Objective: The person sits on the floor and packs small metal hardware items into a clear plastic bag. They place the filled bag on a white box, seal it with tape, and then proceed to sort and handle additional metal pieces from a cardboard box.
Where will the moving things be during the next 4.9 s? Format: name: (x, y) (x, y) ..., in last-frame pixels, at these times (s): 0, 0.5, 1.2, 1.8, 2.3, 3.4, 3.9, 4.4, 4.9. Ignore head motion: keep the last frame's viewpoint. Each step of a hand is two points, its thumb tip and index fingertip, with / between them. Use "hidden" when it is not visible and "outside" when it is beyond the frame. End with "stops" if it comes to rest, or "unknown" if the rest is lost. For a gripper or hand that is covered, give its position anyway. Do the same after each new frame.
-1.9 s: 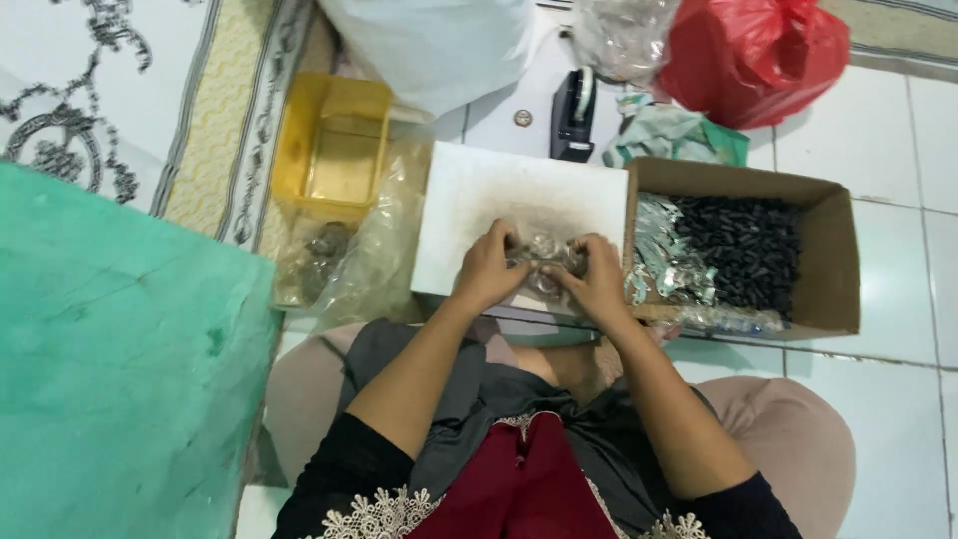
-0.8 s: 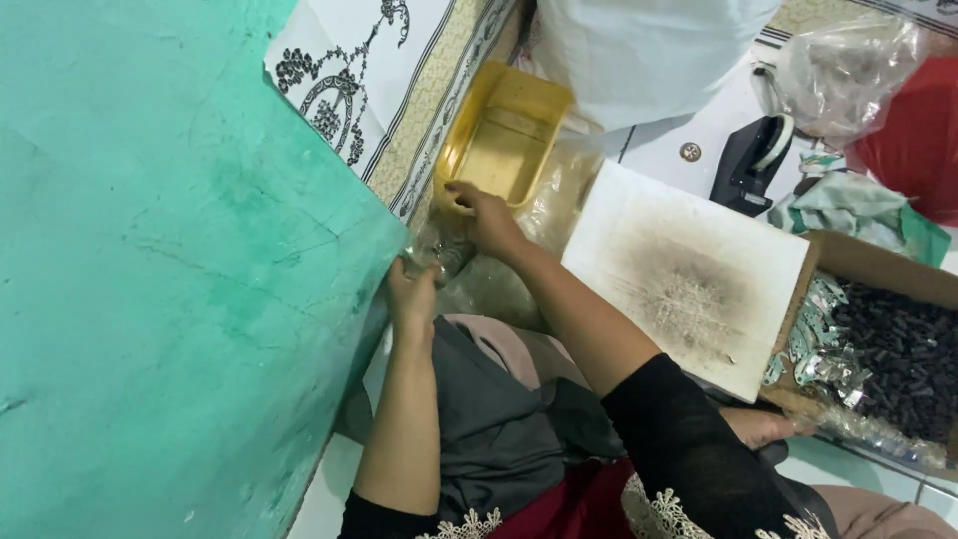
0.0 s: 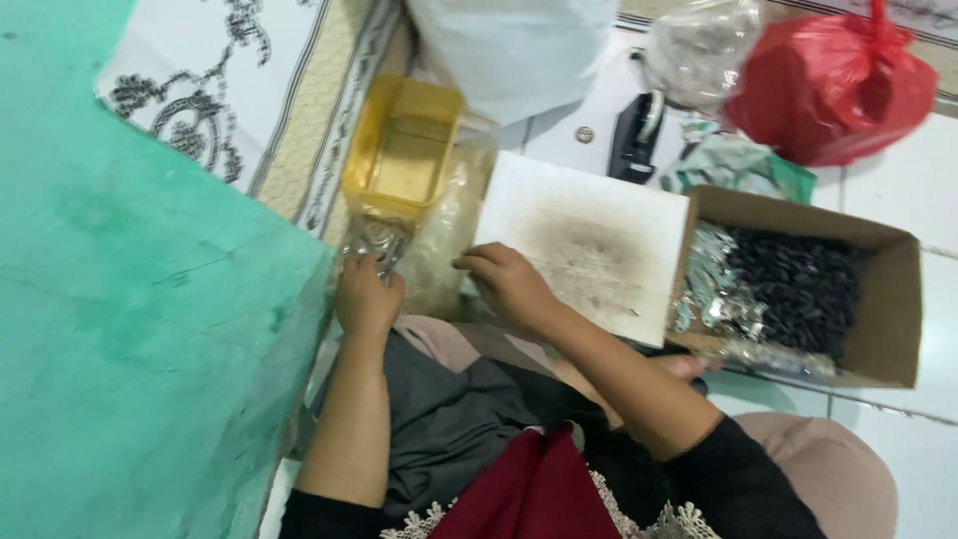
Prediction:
bunch of flat silver metal pieces: hidden hidden hidden hidden (689, 291) (675, 285) (596, 269) (590, 256) (583, 259)
left hand: (390, 277)/(378, 260) (571, 296)/(588, 281) (707, 287)/(709, 287) (707, 283)/(706, 280) (697, 283)/(696, 285) (706, 286)/(697, 278) (614, 274)/(609, 269) (595, 260)/(590, 250) (713, 314)/(721, 307)
right hand: (471, 275)/(459, 266) (787, 318)/(785, 301) (739, 304)/(734, 292) (725, 306)/(727, 285) (715, 307)/(715, 289) (718, 290)/(721, 268) (629, 277)/(630, 253) (631, 267)/(623, 247) (716, 298)/(710, 288)

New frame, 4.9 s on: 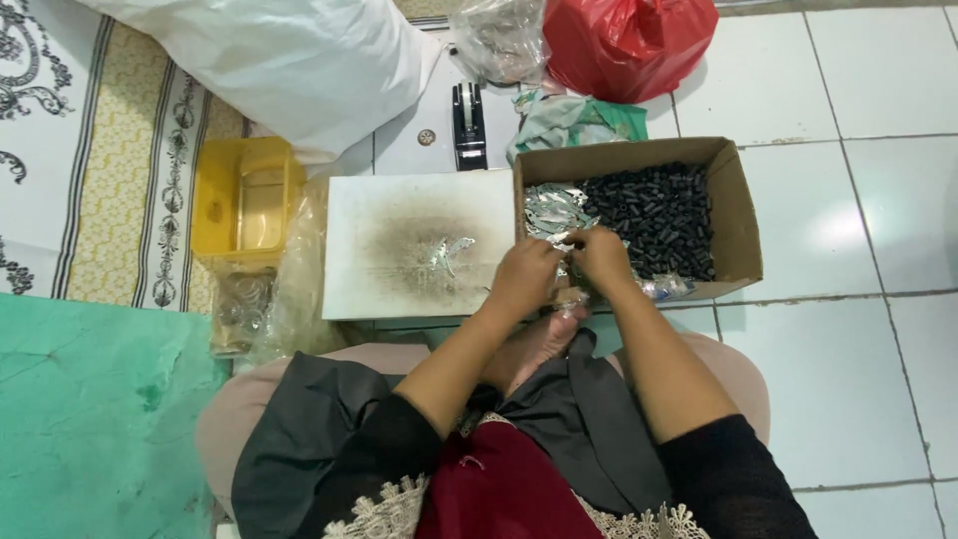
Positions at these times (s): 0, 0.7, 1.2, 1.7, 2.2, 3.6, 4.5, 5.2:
bunch of flat silver metal pieces: hidden hidden hidden (563, 232) (554, 230) (480, 251) (448, 251) (448, 251)
left hand: (556, 267)/(562, 259) (548, 256)/(548, 261) (558, 250)/(554, 246) (553, 243)/(555, 226) (544, 237)/(544, 216) (485, 262)/(472, 251) (542, 270)/(549, 256) (550, 256)/(549, 258)
right hand: (575, 249)/(569, 242) (564, 250)/(560, 243) (562, 252)/(562, 246) (576, 241)/(580, 228) (569, 233)/(573, 222) (492, 254)/(493, 246) (571, 238)/(571, 227) (564, 243)/(557, 241)

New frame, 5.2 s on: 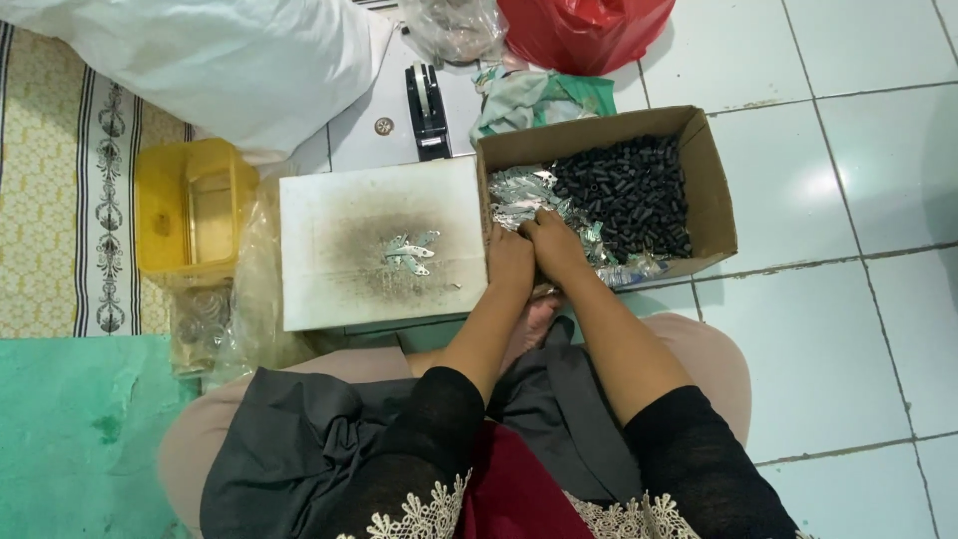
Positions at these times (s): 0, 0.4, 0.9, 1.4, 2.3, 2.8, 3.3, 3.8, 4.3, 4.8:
bunch of flat silver metal pieces: hidden hidden hidden (530, 219) (398, 288) (399, 275) (379, 263) (380, 269) hidden hidden
left hand: (517, 248)/(518, 249) (518, 242)/(515, 241) (522, 228)/(525, 235) (528, 229)/(528, 222) (398, 296)/(395, 288) (392, 286)/(388, 281) (372, 277)/(376, 280) (355, 272)/(357, 291) (436, 272)/(432, 275) (518, 260)/(514, 255)
right hand: (530, 235)/(522, 233) (528, 237)/(526, 236) (538, 231)/(534, 225) (534, 219)/(540, 200) (401, 309)/(406, 288) (400, 287)/(410, 278) (392, 269)/(401, 262) (421, 260)/(422, 245) (551, 240)/(550, 224) (544, 257)/(541, 240)

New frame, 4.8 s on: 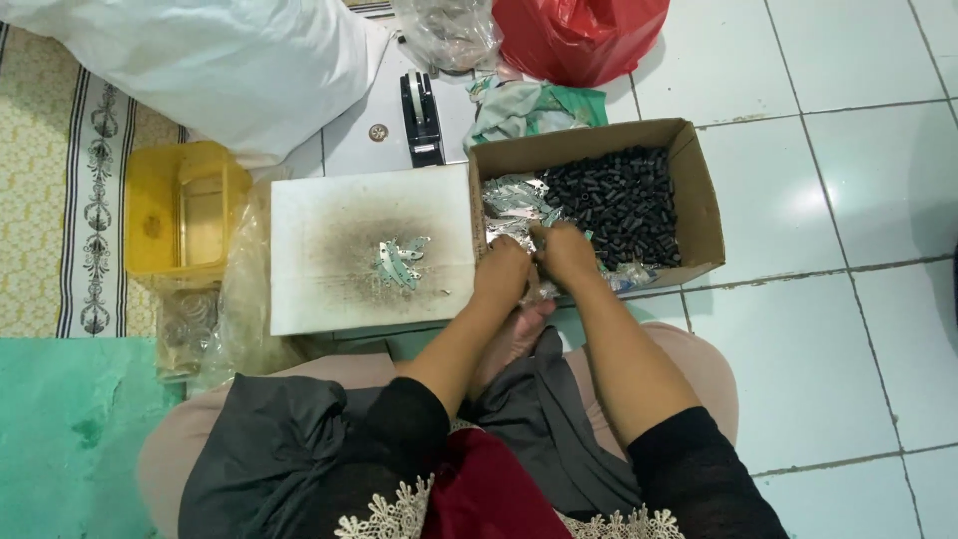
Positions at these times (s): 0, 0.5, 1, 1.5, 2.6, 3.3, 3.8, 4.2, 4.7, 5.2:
bunch of flat silver metal pieces: hidden hidden hidden (535, 239) (478, 247) (402, 272) (381, 257) hidden hidden hidden
left hand: (514, 259)/(510, 254) (512, 256)/(510, 259) (517, 249)/(516, 252) (518, 244)/(518, 247) (480, 257)/(476, 248) (396, 283)/(386, 275) (371, 269)/(362, 254) (372, 256)/(371, 246) (518, 258)/(523, 250) (507, 258)/(505, 257)
right hand: (540, 256)/(537, 240) (528, 243)/(527, 239) (524, 249)/(530, 245) (527, 246)/(527, 240) (489, 258)/(492, 241) (410, 280)/(409, 267) (396, 261)/(396, 243) (479, 237)/(468, 219) (532, 253)/(527, 244) (519, 255)/(514, 254)

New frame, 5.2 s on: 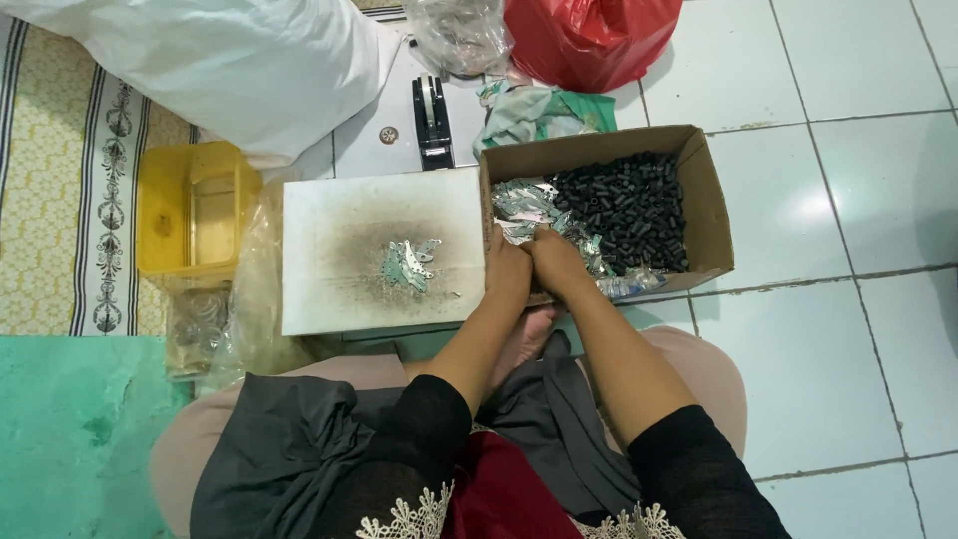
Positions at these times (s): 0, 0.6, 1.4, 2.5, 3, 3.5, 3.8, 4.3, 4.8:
bunch of flat silver metal pieces: hidden hidden (524, 228) (411, 303) (393, 278) (390, 276) hidden hidden hidden
left hand: (516, 262)/(515, 261) (518, 256)/(520, 258) (529, 239)/(524, 238) (418, 320)/(407, 295) (393, 292)/(376, 273) (363, 285)/(346, 262) (406, 280)/(406, 261) (533, 278)/(535, 279) (527, 270)/(528, 275)
right hand: (529, 259)/(524, 258) (532, 259)/(527, 254) (530, 238)/(534, 223) (416, 311)/(419, 301) (405, 287)/(412, 273) (454, 254)/(451, 239) (538, 248)/(535, 232) (544, 267)/(539, 259) (540, 260)/(538, 263)

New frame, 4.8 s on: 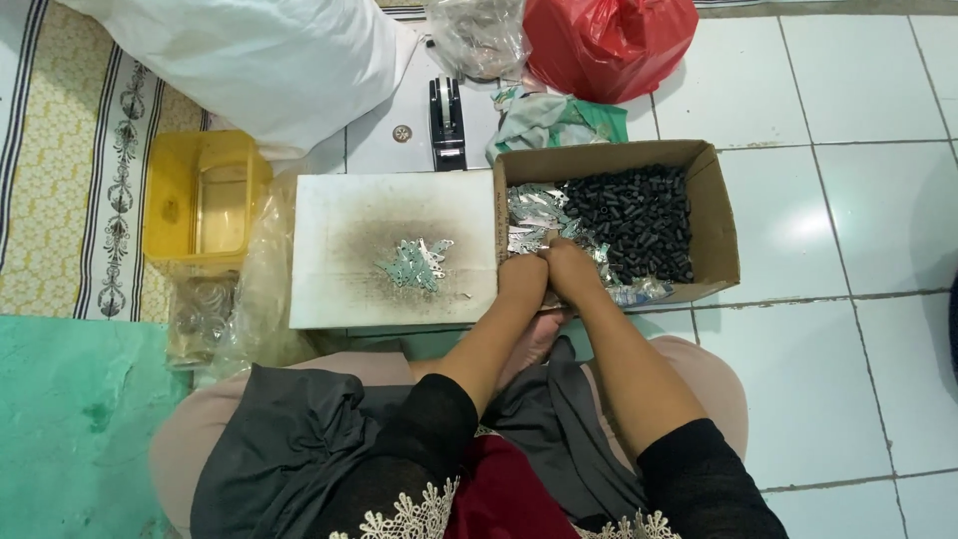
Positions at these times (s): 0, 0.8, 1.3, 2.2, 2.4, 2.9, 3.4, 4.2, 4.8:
bunch of flat silver metal pieces: hidden hidden hidden (547, 235) (543, 233) (533, 239) (534, 239) (499, 260) (419, 262)
left hand: (533, 271)/(532, 277) (534, 256)/(530, 257) (531, 258)/(527, 259) (543, 251)/(542, 236) (542, 238)/(535, 231) (527, 233)/(521, 223) (528, 232)/(520, 226) (498, 267)/(478, 236) (406, 261)/(379, 233)
right hand: (547, 262)/(545, 265) (548, 269)/(546, 264) (546, 269)/(545, 261) (547, 240)/(550, 227) (551, 236)/(546, 226) (537, 250)/(540, 235) (538, 245)/(542, 235) (501, 277)/(507, 257) (433, 271)/(430, 247)

